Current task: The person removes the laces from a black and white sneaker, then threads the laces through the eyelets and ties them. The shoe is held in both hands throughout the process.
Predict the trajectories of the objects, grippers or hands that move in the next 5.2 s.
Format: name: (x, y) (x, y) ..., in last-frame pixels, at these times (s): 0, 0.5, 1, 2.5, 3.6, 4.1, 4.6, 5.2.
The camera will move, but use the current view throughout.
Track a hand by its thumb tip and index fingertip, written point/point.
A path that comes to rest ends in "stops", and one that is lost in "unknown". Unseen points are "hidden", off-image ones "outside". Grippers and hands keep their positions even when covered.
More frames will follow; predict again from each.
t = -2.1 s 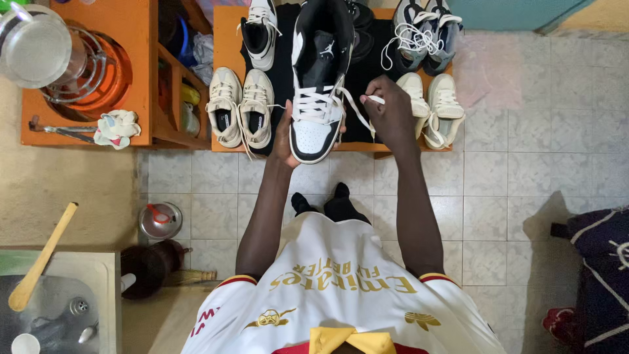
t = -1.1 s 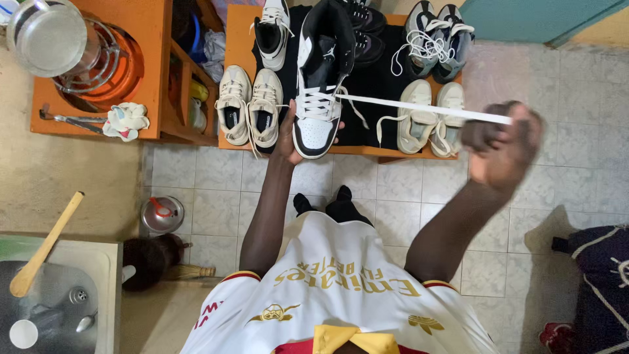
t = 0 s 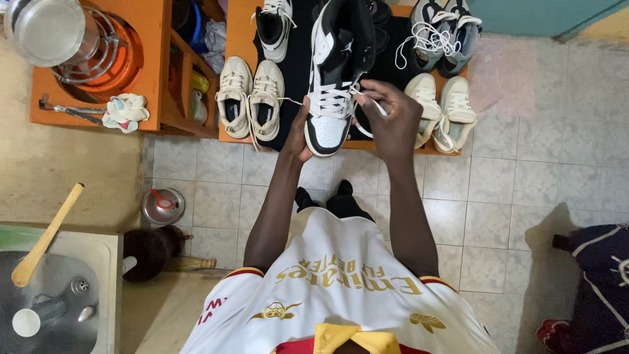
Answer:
black and white high-top sneaker: (334, 79) (338, 90) (335, 112) hidden (332, 136) (337, 127) (334, 121) (334, 121)
white shoelace: (340, 99) (343, 111) (340, 123) (334, 135) (330, 138) (324, 130) (329, 129) (330, 137)
left hand: (303, 98)/(341, 96) (309, 111)/(338, 108) (325, 132)/(334, 128) unknown
right hand: (359, 96)/(366, 87) (358, 100)/(361, 100) (349, 123)/(350, 122) (344, 133)/(346, 133) (333, 135)/(335, 133) (267, 206)/(260, 198) (364, 134)/(361, 138) (336, 133)/(335, 132)

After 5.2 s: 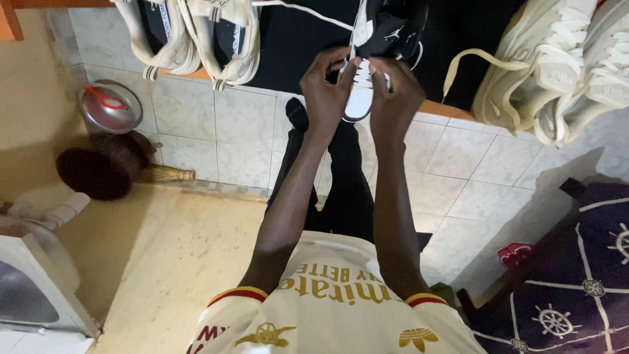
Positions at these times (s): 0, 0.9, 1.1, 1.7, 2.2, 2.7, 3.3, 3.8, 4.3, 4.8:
white shoelace: (361, 71) (362, 69) (364, 69) (340, 61) (336, 63) (361, 72) (393, 63) (408, 63) (377, 71) (375, 77)
left hand: (358, 61)/(349, 49) (348, 55)/(350, 54) (333, 47)/(337, 46) (206, 74)/(205, 61) (147, 109)/(151, 95) (352, 58)/(337, 36) (344, 52)/(341, 48) (382, 88)/(376, 63) (390, 129)/(387, 120) (382, 112)/(385, 115)
right hand: (374, 65)/(371, 60) (353, 70)/(382, 57) (336, 92)/(401, 81) (337, 95)/(402, 90) (337, 94)/(398, 87) (402, 59)/(389, 71) (537, 131)/(521, 117) (554, 162)/(523, 145) (425, 107)/(436, 82) (425, 110)/(402, 96)

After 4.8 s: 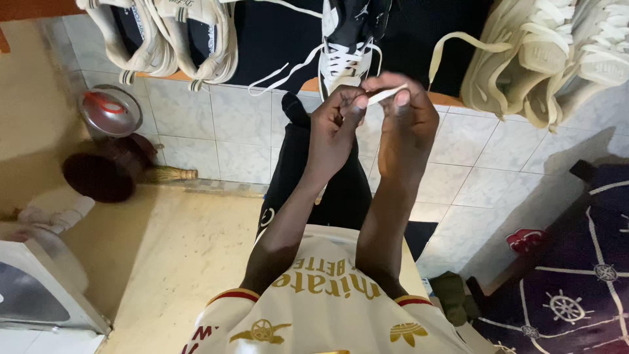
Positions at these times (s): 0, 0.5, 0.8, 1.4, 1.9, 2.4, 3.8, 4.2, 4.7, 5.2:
black and white high-top sneaker: (350, 37) (349, 39) (335, 35) (335, 29) (346, 25) (348, 29) (351, 45) (348, 37) (360, 28) (360, 25)
white shoelace: (354, 67) (338, 63) (327, 57) (322, 57) (331, 58) (338, 54) (345, 57) (337, 52) (342, 44) (341, 42)
left hand: (364, 103)/(369, 106) (333, 39)/(319, 23) (305, 34)/(307, 28) (309, 34)/(309, 26) (328, 43)/(323, 25) (330, 44)/(327, 28) (317, 34)/(316, 25) (331, 37)/(324, 33) (324, 36)/(323, 34) (323, 28)/(324, 23)
right hand: (404, 99)/(383, 86) (348, 61)/(352, 52) (338, 49)/(339, 40) (327, 42)/(324, 36) (341, 42)/(339, 33) (337, 48)/(351, 32) (345, 79)/(375, 61) (344, 41)/(347, 36) stops

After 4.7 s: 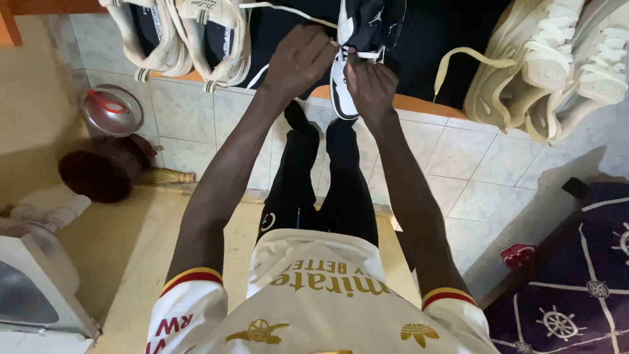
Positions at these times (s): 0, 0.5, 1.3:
left hand: (327, 48)/(326, 46) (326, 41)/(328, 36) (337, 36)/(329, 46)
right hand: (348, 56)/(351, 49) (345, 55)/(350, 48) (353, 35)/(346, 43)

